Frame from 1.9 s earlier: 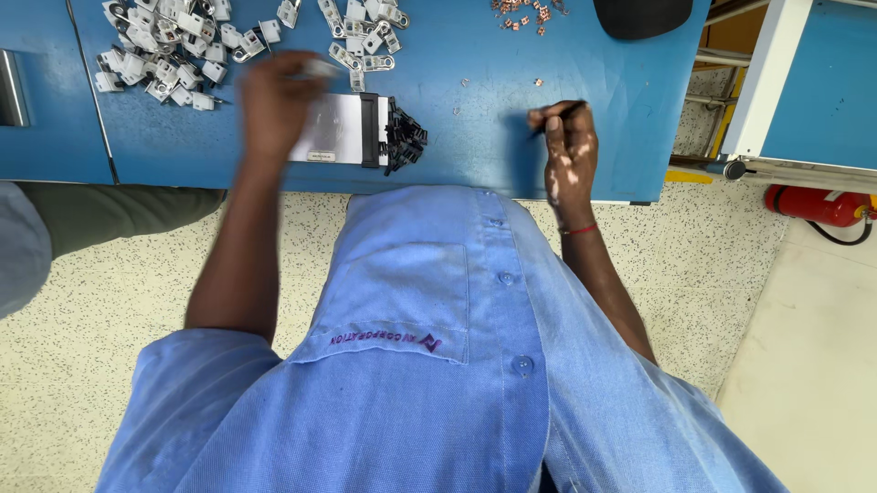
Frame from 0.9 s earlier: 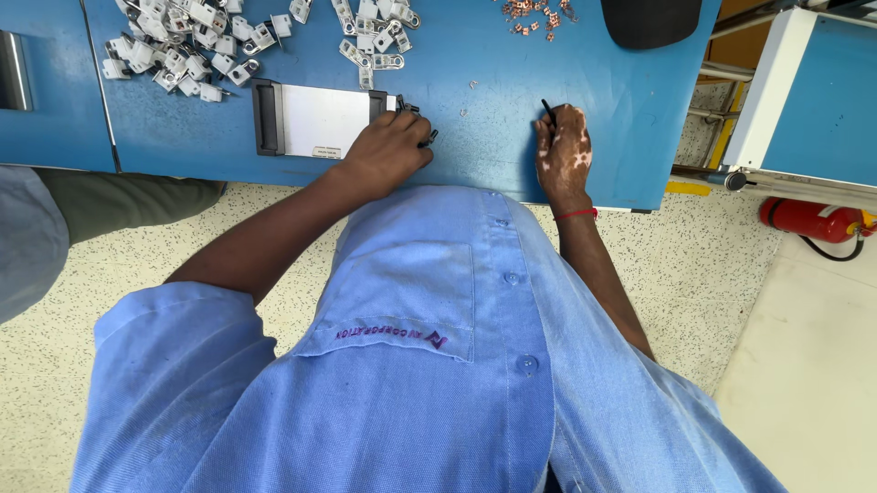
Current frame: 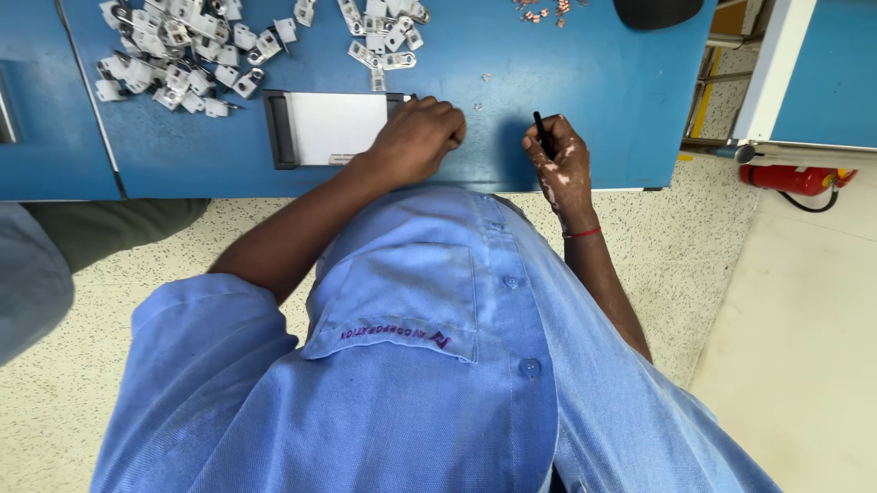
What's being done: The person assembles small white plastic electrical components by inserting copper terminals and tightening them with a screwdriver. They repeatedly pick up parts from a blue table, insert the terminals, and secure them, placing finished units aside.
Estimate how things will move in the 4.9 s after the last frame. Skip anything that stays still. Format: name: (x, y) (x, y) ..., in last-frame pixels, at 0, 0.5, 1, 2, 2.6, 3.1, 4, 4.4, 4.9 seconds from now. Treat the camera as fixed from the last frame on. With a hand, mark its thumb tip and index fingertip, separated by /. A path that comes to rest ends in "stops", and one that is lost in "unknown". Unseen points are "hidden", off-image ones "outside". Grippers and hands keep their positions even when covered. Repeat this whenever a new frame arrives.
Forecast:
thin black screwdriver: (543, 133) (545, 132) (534, 126) (525, 131) (543, 121) (539, 118) (479, 117) (506, 92) (514, 97)
white plastic component: hidden hidden hidden hidden (342, 23) (357, 33) (431, 94) (432, 95) (436, 102)
small black screw: hidden (495, 126) (504, 128) (506, 127) (528, 107) (524, 102) (451, 100) hidden hidden
left hand: (451, 144)/(456, 136) (488, 123)/(494, 118) (493, 136)/(486, 121) (352, 48)/(343, 19) (347, 37)/(338, 8) (354, 50)/(351, 12) (438, 110)/(446, 88) (442, 111)/(450, 89) (449, 118)/(455, 97)
right hand: (521, 138)/(532, 138) (515, 131)/(531, 116) (501, 133)/(516, 118) (507, 125)/(516, 120) (532, 109)/(538, 105) (531, 109)/(536, 105) (459, 104)/(466, 99) (498, 88)/(493, 76) (506, 98)/(507, 91)

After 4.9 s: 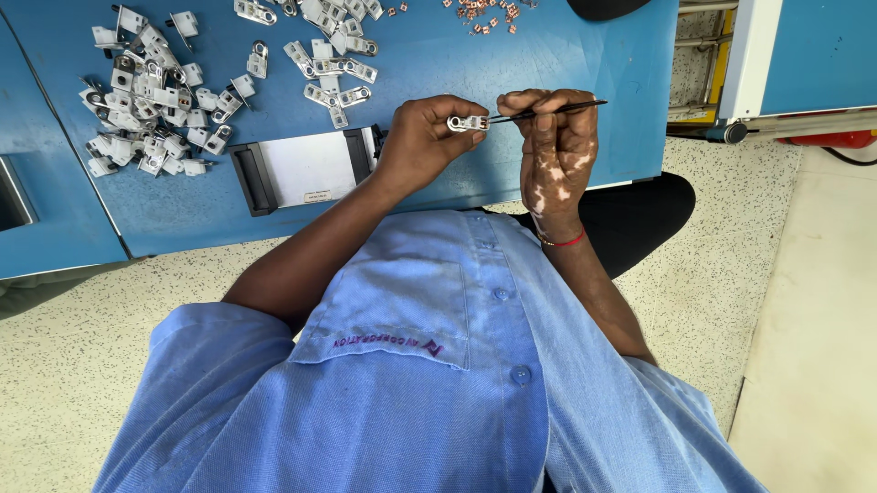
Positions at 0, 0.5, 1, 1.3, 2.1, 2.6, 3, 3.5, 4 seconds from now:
thin black screwdriver: (548, 111) (527, 127) (541, 91) (547, 76) (523, 109) (486, 124) (511, 115) (500, 137) (506, 203)
small bunch of copper terminals: hidden hidden hidden (513, 86) (488, 130) (488, 130) (488, 130) (488, 130) hidden
left hand: (481, 136)/(485, 116) (471, 142)/(476, 126) (170, 59)/(138, 26) (392, 146)/(391, 124) (423, 170)/(433, 159) (420, 160)/(426, 159) (422, 170)/(428, 162) (433, 166)/(433, 158) (432, 127)/(435, 117)
right hand: (541, 113)/(540, 106) (518, 128)/(515, 123) (591, 23)/(587, 14) (570, 70)/(564, 68) (532, 118)/(528, 111) (486, 144)/(498, 120) (486, 139)/(499, 126) (494, 148)/(504, 133) (516, 215)/(490, 210)

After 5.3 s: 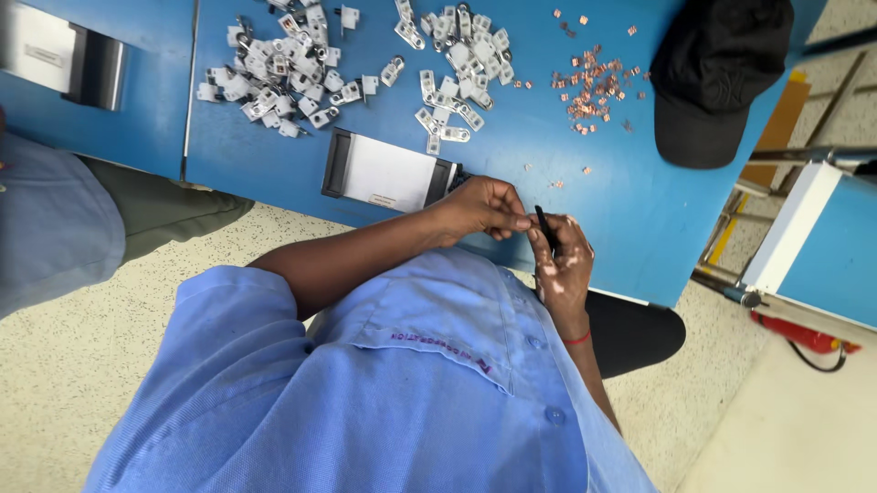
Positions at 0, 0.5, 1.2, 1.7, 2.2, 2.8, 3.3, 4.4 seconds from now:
thin black screwdriver: (545, 227) (548, 230) (593, 194) (589, 204) (649, 209) (629, 200) (560, 210) (589, 204)
white plastic component: (433, 142) (433, 142) (431, 129) (531, 189) (549, 195) (456, 143) hidden hidden
small black screw: (529, 219) (537, 233) (553, 212) (567, 195) hidden hidden hidden hidden
left hand: (525, 223)/(519, 219) (532, 236)/(512, 222) (432, 142)/(421, 128) (544, 202)/(550, 188) (557, 207)/(569, 190) (464, 156)/(473, 138) (464, 168)/(467, 152) (541, 198)/(542, 188)
right hand: (533, 227)/(534, 218) (533, 232)/(534, 229) (583, 193)/(588, 189) (569, 201)/(576, 191) (639, 210)/(634, 202) (608, 198)/(599, 194) (558, 212)/(567, 206) (547, 204)/(567, 191)

